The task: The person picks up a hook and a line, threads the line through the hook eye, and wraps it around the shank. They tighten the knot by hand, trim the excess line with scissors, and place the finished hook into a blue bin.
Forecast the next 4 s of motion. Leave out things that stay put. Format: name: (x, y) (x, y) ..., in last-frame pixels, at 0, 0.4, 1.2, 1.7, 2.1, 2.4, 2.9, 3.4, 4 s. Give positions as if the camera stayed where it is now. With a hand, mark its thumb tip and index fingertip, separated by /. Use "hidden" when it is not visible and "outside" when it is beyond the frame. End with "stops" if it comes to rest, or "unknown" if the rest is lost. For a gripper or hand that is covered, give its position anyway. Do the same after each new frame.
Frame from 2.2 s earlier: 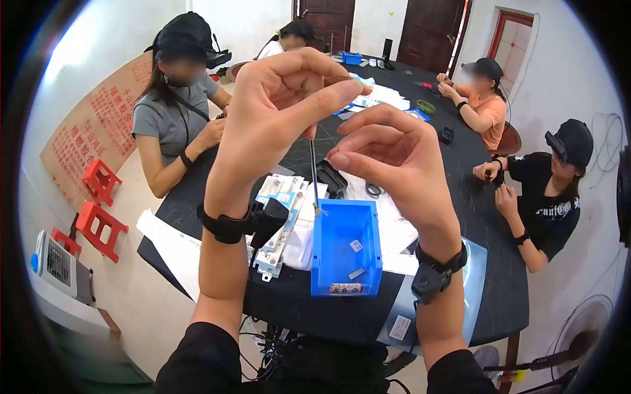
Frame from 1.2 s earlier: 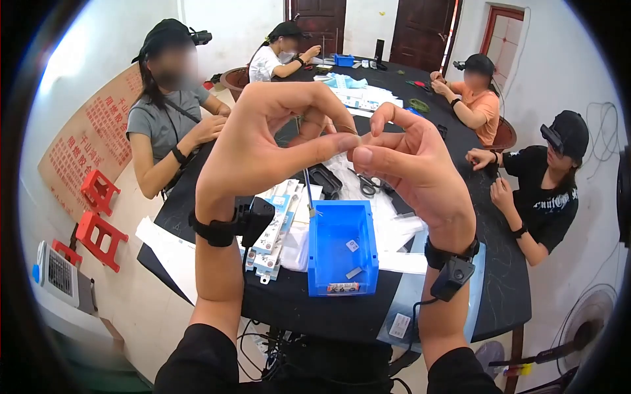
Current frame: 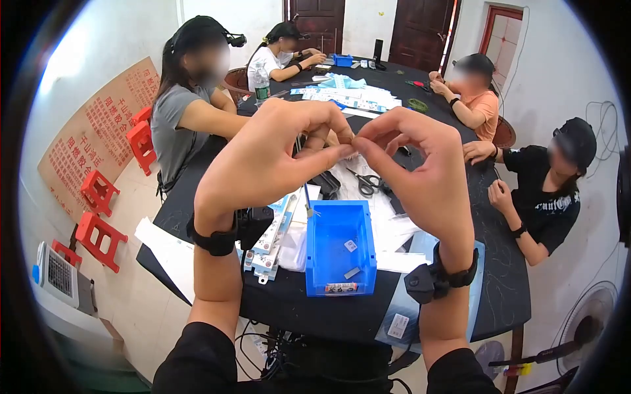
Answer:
thin green fishing line with hook: (354, 144) (359, 146) (358, 122) (356, 120) (353, 120) (354, 121) (292, 100) (297, 119) (298, 123)
left hand: (344, 155)/(342, 142) (337, 153)/(338, 138) (344, 126)/(337, 120) (342, 121)/(335, 115) (341, 117)/(334, 110) (344, 123)/(335, 119) (286, 88)/(292, 99) (291, 99)/(294, 116) (292, 98)/(293, 114)
right hand: (362, 145)/(361, 135) (364, 149)/(373, 139) (363, 141)/(374, 133) (362, 136)/(372, 125) (364, 135)/(372, 126) (365, 134)/(371, 125) (332, 145)/(336, 125) (302, 154)/(312, 143) (304, 159)/(309, 153)

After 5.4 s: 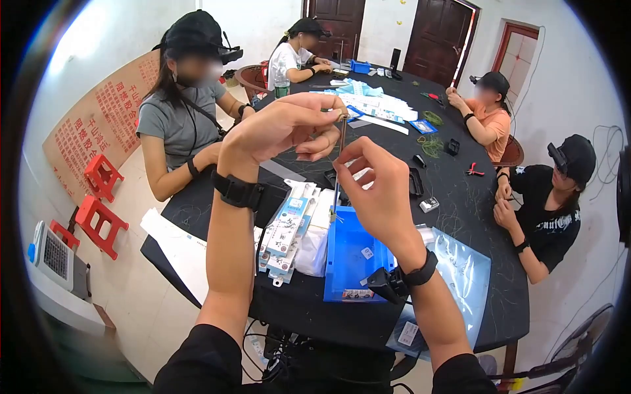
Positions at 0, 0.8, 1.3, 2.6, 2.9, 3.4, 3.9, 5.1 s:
clear plastic sleeve: hidden hidden hidden (417, 272) (417, 270) (424, 273) (487, 249) (365, 114)
left hand: (337, 107)/(343, 122) (335, 110)/(343, 122) (336, 114)/(345, 125) (333, 142)/(343, 144) (329, 141)/(339, 141) (333, 141)/(345, 139) (338, 148)/(336, 152) (341, 148)/(346, 150)
right hand: (343, 168)/(347, 162) (342, 168)/(347, 162) (342, 169)/(346, 163) (428, 190)/(430, 184) (435, 280)/(432, 275) (446, 283)/(443, 279) (517, 220)/(517, 213) (363, 114)/(374, 110)

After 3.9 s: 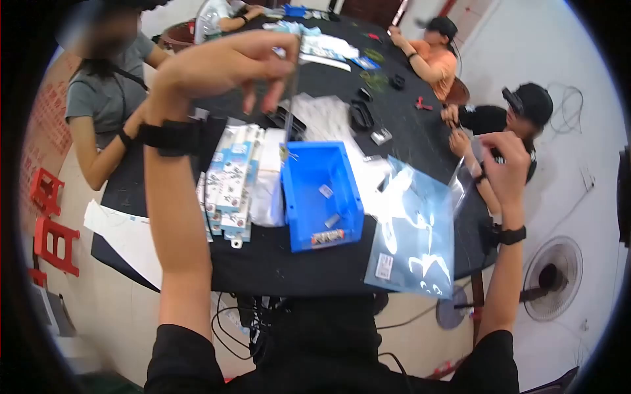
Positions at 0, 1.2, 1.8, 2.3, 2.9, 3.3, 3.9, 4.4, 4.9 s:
thin green fishing line with hook: (295, 54) (306, 42) (294, 44) (279, 31) (290, 29) (292, 34) (291, 11) hidden hidden
clear plastic sleeve: (463, 175) (340, 15) (289, 57) outside (285, 72) (283, 81) (288, 63) (381, 13) (377, 102)
left hand: (293, 67)/(288, 74) (297, 66)/(301, 71) (277, 67)/(288, 54) (248, 10)/(243, 24) (270, 10)/(279, 29) (286, 39)/(286, 36) (280, 7)/(281, 6) unknown
right hand: (486, 148)/(487, 141) (325, 27)/(336, 25) (293, 52)/(307, 36) (286, 56)/(301, 45) (286, 141)/(288, 132) (287, 147)/(286, 140) (285, 136)/(276, 88) (373, 64)/outside (367, 84)/(360, 81)

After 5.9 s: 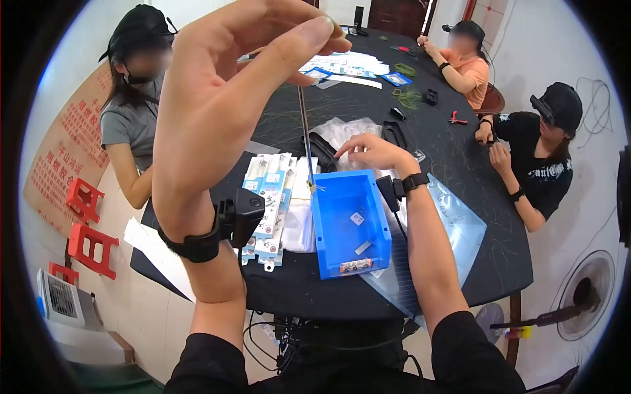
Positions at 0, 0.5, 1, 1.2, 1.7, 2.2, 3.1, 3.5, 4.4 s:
left hand: (315, 34)/(329, 35) (334, 34)/(346, 40) (357, 171)/(418, 164) (355, 365)/(402, 377) (386, 331)/(449, 306) (377, 108)/(405, 71) (325, 113)/(353, 79) (329, 121)/(356, 90) (345, 105)/(368, 84)
right hand: (352, 159)/(339, 157) (362, 145)/(353, 148) (462, 69)/(439, 58) (507, 60)/(481, 38) (505, 88)/(487, 83) (451, 247)/(455, 242) (460, 223)/(457, 226) (463, 237)/(462, 232) (489, 248)/(489, 246)

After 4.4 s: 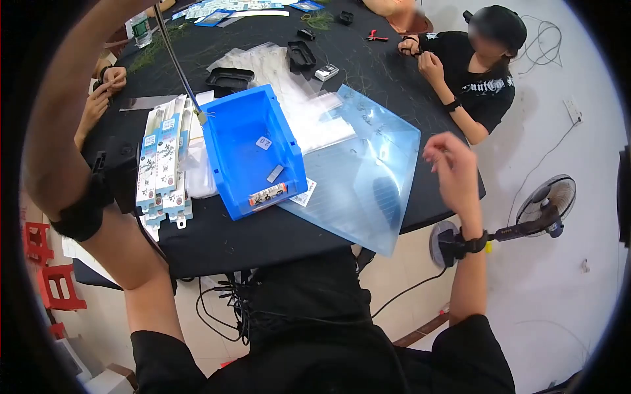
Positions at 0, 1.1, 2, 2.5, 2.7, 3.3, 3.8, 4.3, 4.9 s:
thin green fishing line with hook: hidden outside outside outside outside outside (106, 17) (80, 34) (81, 37)
right hand: (429, 152)/(428, 150) outside outside outside outside outside (177, 82)/(149, 71) (156, 108)/(129, 99) (139, 104)/(124, 100)

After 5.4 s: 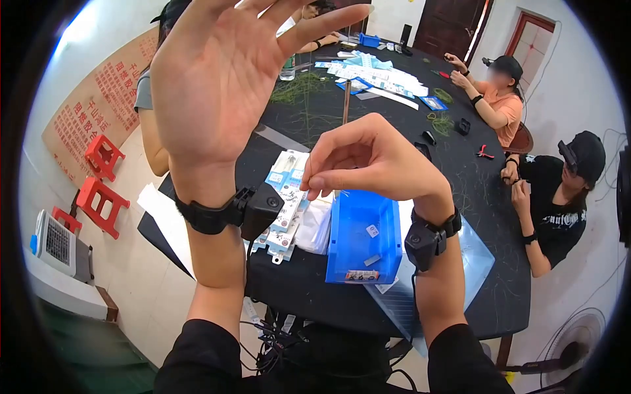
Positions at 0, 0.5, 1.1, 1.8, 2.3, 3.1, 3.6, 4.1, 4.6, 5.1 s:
thin green fishing line with hook: (308, 113) (308, 113) (309, 114) (312, 111) (310, 111) (310, 114) (307, 112) (371, 98) (425, 135) (406, 102)
left hand: outside outside outside outside outside outside outside (335, 17)/outside (433, 151)/(453, 95) (381, 94)/(408, 80)
right hand: (319, 185)/(310, 180) (318, 184)/(307, 178) (311, 177)/(307, 176) (308, 177)/(307, 176) (311, 175)/(305, 176) (316, 189)/(314, 184) (327, 185)/(324, 179) (409, 160)/(414, 143) (434, 120)/(445, 99) (406, 127)/(417, 108)

